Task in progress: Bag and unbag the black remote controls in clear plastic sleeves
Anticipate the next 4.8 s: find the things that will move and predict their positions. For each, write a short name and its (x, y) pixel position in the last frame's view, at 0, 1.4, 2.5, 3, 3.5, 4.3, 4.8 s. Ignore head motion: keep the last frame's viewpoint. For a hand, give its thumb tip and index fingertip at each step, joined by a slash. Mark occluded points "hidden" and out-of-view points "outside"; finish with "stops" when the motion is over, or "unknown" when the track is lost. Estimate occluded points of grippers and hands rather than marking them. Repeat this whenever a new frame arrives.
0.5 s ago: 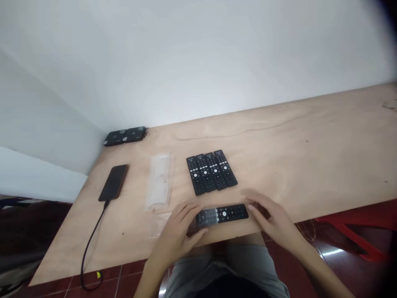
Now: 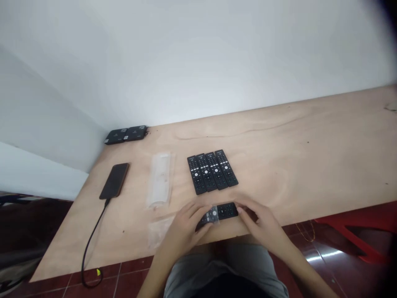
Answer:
black remote control: (214, 214) (207, 223) (186, 184) (185, 178) (186, 172) (186, 177) (186, 177)
clear plastic sleeve: (185, 223) (209, 223) (186, 190) (185, 182) (186, 175) (186, 181) (186, 181)
black remote control: (196, 175) (196, 175) (196, 175) (196, 175) (197, 172) (213, 205) (220, 214)
left hand: (210, 222)/(214, 208) (221, 235)/(235, 225) (189, 193)/(193, 187) (191, 196)/(193, 184) (197, 197)/(198, 182) (221, 243)/(223, 219) (210, 220)/(211, 208)
right hand: (239, 209)/(232, 201) (242, 224)/(242, 228) (209, 226)/(208, 225) (218, 200)/(211, 186) (217, 200)/(211, 185) (224, 206)/(218, 197) (240, 224)/(229, 214)

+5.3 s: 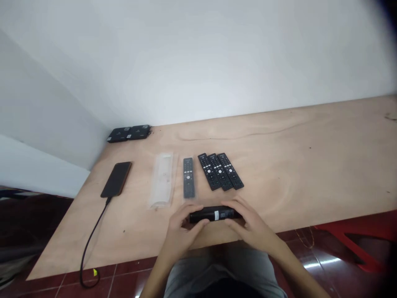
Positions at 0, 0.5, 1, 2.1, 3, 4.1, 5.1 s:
black remote control: (215, 214) (212, 216) (215, 217) (223, 213) (216, 218) (227, 210) (200, 200)
left hand: (206, 219)/(203, 210) (208, 216)/(207, 208) (207, 219)/(208, 210) (194, 227)/(196, 209) (202, 227)/(205, 215) (194, 208)/(200, 198) (191, 209)/(196, 195)
right hand: (227, 218)/(221, 204) (220, 221)/(215, 208) (223, 224)/(217, 209) (231, 220)/(226, 205) (223, 226)/(219, 211) (235, 214)/(227, 208) (202, 226)/(197, 205)

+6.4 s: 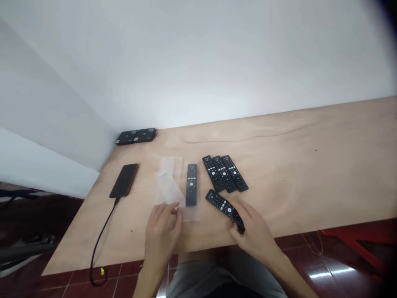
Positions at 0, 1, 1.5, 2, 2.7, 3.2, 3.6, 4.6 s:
black remote control: (227, 209) (243, 227) (244, 226) (242, 226) (241, 224) (236, 223) (231, 223) (220, 224)
clear plastic sleeve: (171, 191) (186, 219) (185, 227) (182, 228) (184, 226) (187, 224) (188, 225) (192, 233)
left hand: (177, 210)/(180, 209) (214, 225)/(215, 227) (214, 230)/(218, 225) (210, 233)/(218, 222) (217, 235)/(219, 225) (222, 235)/(223, 221) (220, 235)/(224, 218) (220, 231)/(228, 214)
right hand: (238, 223)/(227, 200) (261, 238)/(239, 216) (257, 236)/(238, 215) (257, 234)/(237, 215) (261, 233)/(232, 217) (253, 230)/(231, 211) (250, 230)/(233, 208) (246, 216)/(239, 206)

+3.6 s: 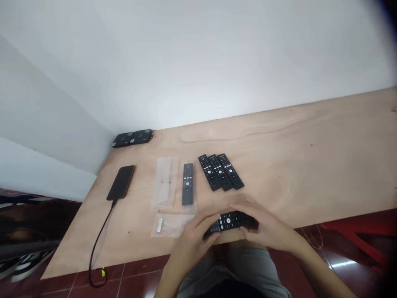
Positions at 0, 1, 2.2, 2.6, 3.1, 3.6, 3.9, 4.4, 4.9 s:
black remote control: (228, 221) (217, 222) (214, 219) (220, 210) (210, 212) (201, 202) (198, 190) (197, 182) (196, 179)
clear plastic sleeve: (184, 224) (189, 232) (215, 220) (221, 214) (211, 216) (201, 207) (199, 194) (197, 187) (197, 184)
black remote control: (210, 172) (210, 172) (210, 172) (210, 172) (210, 172) (210, 172) (210, 172) (208, 172) (217, 194)
left hand: (217, 233)/(220, 217) (217, 229)/(224, 213) (226, 234)/(242, 224) (222, 230)/(241, 229) (205, 238)/(225, 225) (192, 207)/(193, 193) (193, 207)/(194, 194) (200, 212)/(201, 195) (202, 212)/(205, 195)
right hand: (246, 227)/(229, 206) (241, 213)/(235, 204) (244, 232)/(233, 210) (236, 234)/(226, 207) (227, 237)/(211, 216) (212, 226)/(200, 214) (207, 210)/(197, 201) (209, 197)/(204, 187) (220, 209)/(217, 207)

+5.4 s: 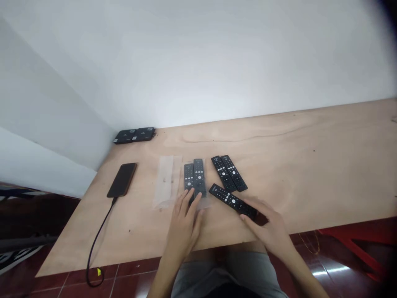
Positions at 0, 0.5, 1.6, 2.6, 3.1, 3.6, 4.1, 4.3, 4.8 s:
black remote control: (233, 202) (216, 213) (214, 206) (216, 221) (221, 220) (230, 215) stops
left hand: (199, 211)/(202, 194) (193, 210)/(190, 204) (190, 208)/(188, 203) (211, 224)/(211, 212) (211, 224)/(210, 215) (206, 229)/(206, 212) (199, 229)/(199, 211) stops
right hand: (244, 214)/(242, 200) (232, 222)/(226, 208) (234, 208)/(237, 199) (229, 220)/(221, 208) (230, 224)/(224, 209) (239, 224)/(233, 206) (235, 223)/(229, 207) stops

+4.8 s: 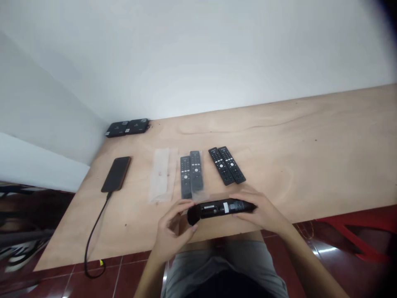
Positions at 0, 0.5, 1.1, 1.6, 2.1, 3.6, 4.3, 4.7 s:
black remote control: (225, 208) (225, 209) (221, 214) (220, 215) (221, 216) (229, 197) (234, 200) (247, 202)
clear plastic sleeve: hidden hidden hidden hidden hidden (161, 175) (169, 201) (190, 206)
left hand: (195, 222)/(194, 205) (196, 222)/(196, 206) (206, 223)/(209, 215) (206, 226)/(212, 215) (206, 219)/(208, 212) (177, 194)/(181, 186) (192, 217)/(195, 212) (220, 222)/(222, 223)
right hand: (233, 213)/(227, 198) (233, 216)/(227, 199) (228, 221)/(223, 204) (227, 223)/(220, 206) (228, 217)/(223, 206) (236, 203)/(232, 192) (239, 207)/(236, 193) (251, 210)/(247, 195)

